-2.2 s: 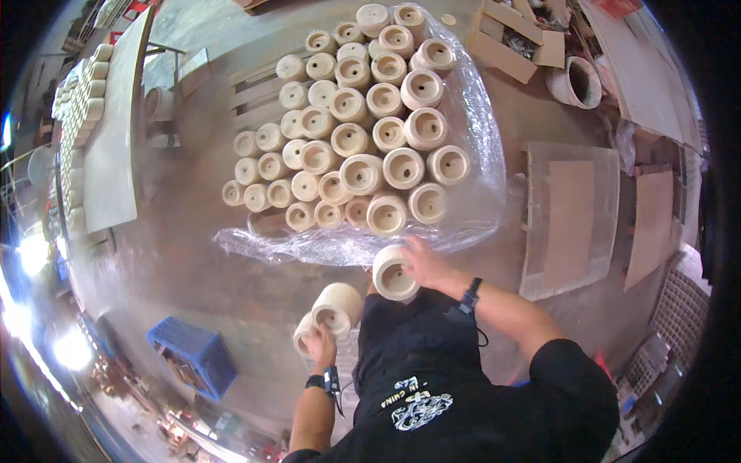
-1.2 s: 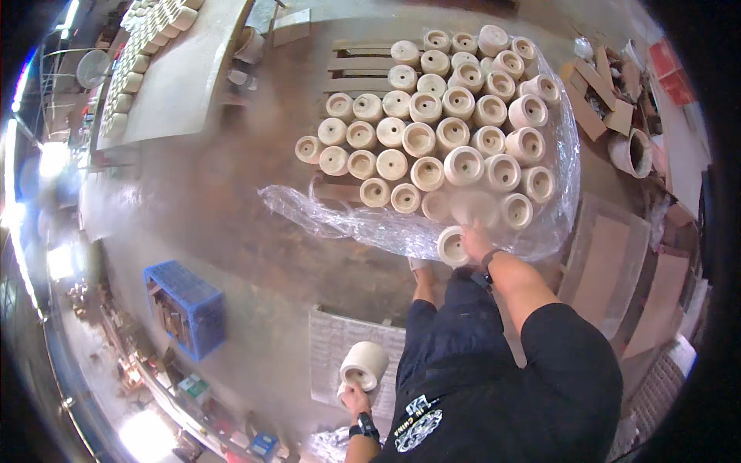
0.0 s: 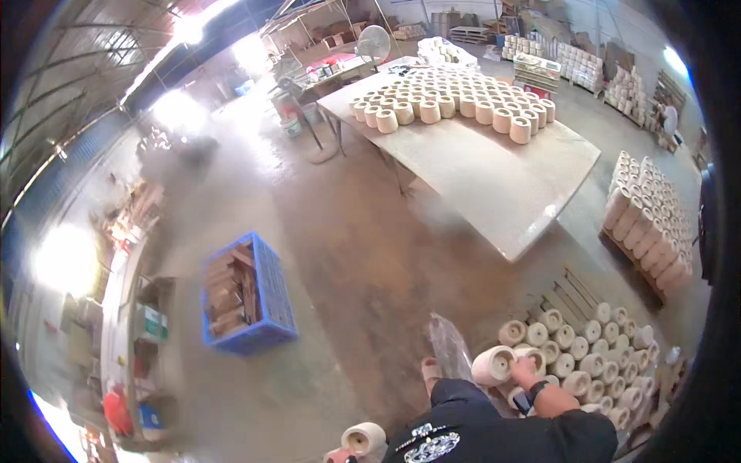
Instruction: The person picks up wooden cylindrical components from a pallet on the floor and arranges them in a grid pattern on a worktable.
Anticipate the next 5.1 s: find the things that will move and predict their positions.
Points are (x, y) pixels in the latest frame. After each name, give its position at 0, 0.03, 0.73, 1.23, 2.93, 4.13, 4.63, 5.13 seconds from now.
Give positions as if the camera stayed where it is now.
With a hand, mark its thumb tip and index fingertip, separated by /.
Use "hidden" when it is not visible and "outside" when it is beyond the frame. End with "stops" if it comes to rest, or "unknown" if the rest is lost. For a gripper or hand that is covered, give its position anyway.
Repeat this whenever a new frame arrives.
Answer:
wooden cylinder: (362, 439) (361, 436) (333, 317) (360, 185) (442, 124) stops
wooden cylinder: (337, 457) (336, 453) (300, 314) (348, 167) (460, 118) stops
wooden cylinder: (493, 366) (488, 359) (434, 259) (440, 216) (443, 168) (460, 129) stops
wooden cylinder: (528, 361) (523, 353) (455, 227) (462, 190) (472, 150) (477, 121) stops
left hand: (350, 452)/(349, 453) (348, 445)/(346, 448) (321, 318)/(313, 323) (354, 189)/(356, 185) (448, 131)/(449, 131) (440, 128)/(449, 123) (355, 146)/(355, 149) (351, 148)/(351, 151)
right hand: (510, 366)/(515, 366) (502, 356)/(508, 357) (448, 250)/(449, 244) (454, 205)/(458, 204) (452, 167)/(459, 165) (455, 130)/(464, 125) (349, 203)/(359, 231) (332, 190)/(339, 204)

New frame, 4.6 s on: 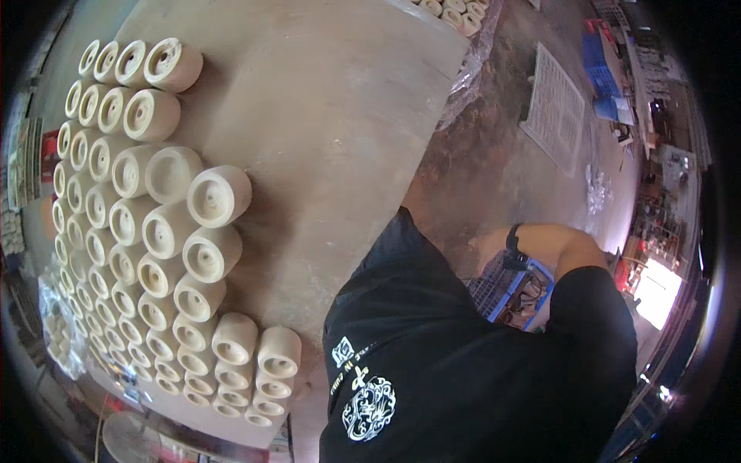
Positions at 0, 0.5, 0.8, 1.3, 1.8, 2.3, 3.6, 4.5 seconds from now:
left hand: (342, 363)/(342, 359) (339, 366)/(338, 363) (351, 364)/(350, 362) (375, 357)/(374, 354) (403, 348)/(403, 345) (318, 334)/(315, 332) (255, 243)/(206, 228) (244, 234)/(200, 219)
right hand: (474, 278)/(467, 246) (447, 318)/(438, 301) (457, 306)/(451, 294) (465, 269)/(465, 267) (454, 230)/(456, 234) (456, 12)/(457, 5) (199, 153)/(205, 134) (338, 196)/(347, 192)

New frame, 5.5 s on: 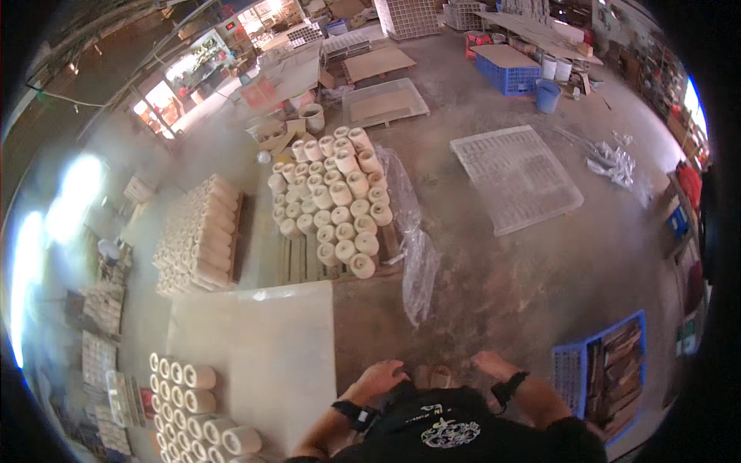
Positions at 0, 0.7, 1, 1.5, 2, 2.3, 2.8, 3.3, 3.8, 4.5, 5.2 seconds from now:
wooden cylinder: hidden hidden hidden (345, 164) (345, 164) (345, 164) (345, 164) (348, 170) (352, 172) (462, 180) (518, 179)
wooden cylinder: hidden hidden hidden (344, 151) (344, 151) (344, 151) (344, 151) (346, 154) (350, 156) (435, 176) (505, 198)
wooden cylinder: hidden hidden hidden (356, 158) (356, 158) (356, 158) (356, 158) (358, 152) (379, 122) (385, 123) (352, 203)
wooden cylinder: hidden hidden hidden (369, 161) (369, 161) (369, 161) (369, 161) (374, 150) (393, 124) (399, 129) (381, 207)
left hand: (405, 375)/(401, 364) (434, 264)/(430, 267) (423, 241)/(422, 242) (414, 261)/(417, 268) (388, 191)/(388, 197) (365, 170)/(360, 179) (352, 163)/(341, 172) (352, 164)/(351, 174) (356, 167)/(359, 174) (449, 181)/(456, 189) (511, 197)/(513, 195)
right hand: (471, 363)/(474, 364) (539, 324)/(540, 320) (542, 289)/(542, 290) (478, 148)/(481, 151) (447, 127)/(450, 129) (400, 129)/(395, 127) (368, 148)/(355, 146) (364, 140)/(360, 142) (385, 116)/(381, 115) (395, 120)/(386, 121) (374, 196)/(362, 196)

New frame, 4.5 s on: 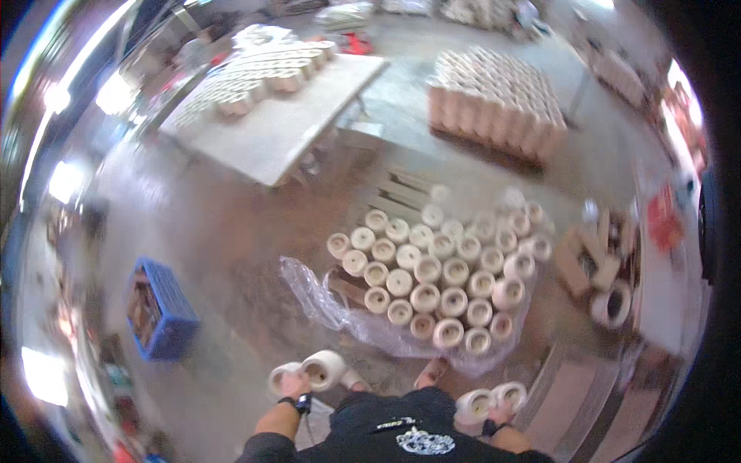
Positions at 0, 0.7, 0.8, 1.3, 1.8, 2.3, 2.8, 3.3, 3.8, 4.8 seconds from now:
wooden cylinder: (287, 380) (280, 435) (264, 422) (198, 347) (157, 278) (151, 170) (191, 124) (210, 121) stops
wooden cylinder: (323, 369) (283, 410) (279, 406) (217, 363) (175, 270) (161, 178) (184, 143) (199, 139) stops
wooden cylinder: (508, 397) (411, 283) (386, 273) (259, 228) (215, 187) (216, 156) (223, 145) (219, 134) (220, 128) (218, 126)
wooden cylinder: (475, 406) (376, 308) (354, 301) (246, 256) (198, 211) (195, 175) (200, 160) (199, 146) (202, 140) (200, 137)
left hand: (307, 375)/(302, 374) (280, 415)/(286, 421) (272, 402)/(278, 408) (218, 347)/(223, 355) (169, 275)/(168, 279) (157, 181)/(159, 174) (189, 141)/(193, 137) (206, 137)/(208, 136) (203, 138)/(212, 121) (209, 134)/(216, 115)
right hand: (487, 410)/(502, 398) (389, 304)/(403, 293) (364, 293)/(377, 280) (251, 244)/(258, 232) (204, 201)/(211, 192) (204, 169)/(211, 162) (207, 158)/(218, 153) (207, 145)/(216, 140) (209, 140)/(220, 133) (213, 137)/(230, 122)

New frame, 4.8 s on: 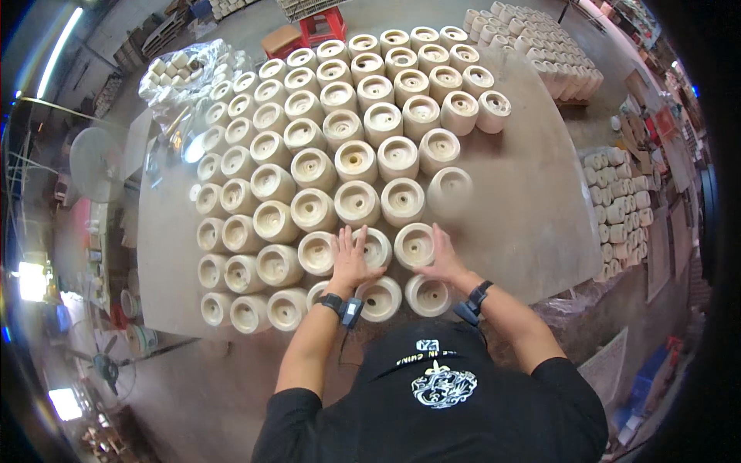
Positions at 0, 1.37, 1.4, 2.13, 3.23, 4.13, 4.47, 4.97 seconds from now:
left hand: (383, 269)/(363, 225) (389, 313)/(389, 287) (392, 311)/(389, 291) (447, 334)/(436, 328) (571, 325)/(570, 322) (575, 317)/(571, 319) (615, 287)/(610, 289) (616, 296)/(611, 301)
right hand: (416, 270)/(437, 223) (448, 285)/(450, 281) (453, 286)/(454, 284) (478, 390)/(472, 392) (496, 427)/(492, 426) (600, 379)/(599, 378) (620, 363)/(619, 365) (640, 279)/(639, 276)

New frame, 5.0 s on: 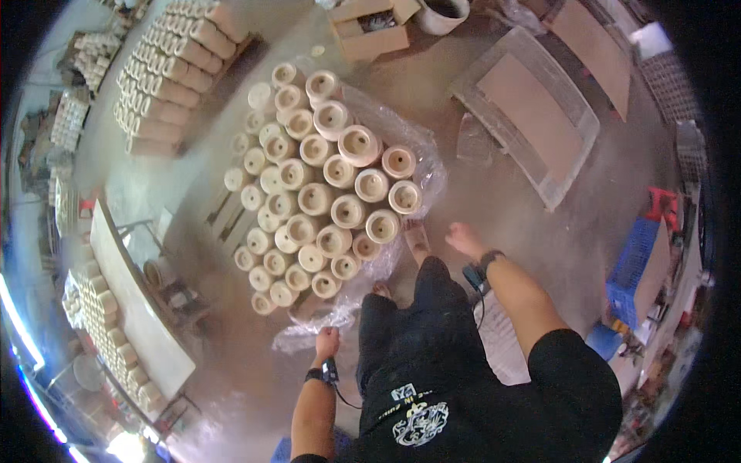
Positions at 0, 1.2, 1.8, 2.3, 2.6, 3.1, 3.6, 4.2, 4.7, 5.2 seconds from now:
wooden cylinder: (333, 241) (333, 241) (334, 248) (336, 253) (341, 257) (330, 324) (372, 407) (393, 434) (360, 457) (267, 456)
wooden cylinder: (382, 226) (382, 226) (382, 234) (378, 243) (377, 244) (360, 298) (382, 373) (398, 407) (363, 433) (279, 446)
wooden cylinder: (398, 162) (404, 167) (449, 179) (479, 193) (475, 189) (474, 177) (427, 170) (291, 296) (233, 369) (198, 392)
wooden cylinder: (404, 197) (412, 202) (456, 218) (479, 232) (475, 228) (477, 214) (435, 209) (323, 317) (262, 375) (224, 407)
left hand: (338, 329)/(338, 334) (374, 259)/(357, 252) (380, 243)/(360, 244) (365, 250)/(361, 251) (369, 257)/(362, 258) (359, 314)/(354, 319) (382, 381)/(380, 385) (401, 412)/(402, 415) (364, 442)/(367, 442) (281, 447)/(279, 447)
right hand: (446, 240)/(449, 229) (420, 191)/(416, 178) (472, 208)/(471, 194) (495, 221)/(497, 205) (491, 217)/(493, 202) (487, 201)/(486, 183) (440, 188)/(431, 170) (315, 301)/(300, 287) (255, 367)/(244, 360) (217, 396)/(207, 387)

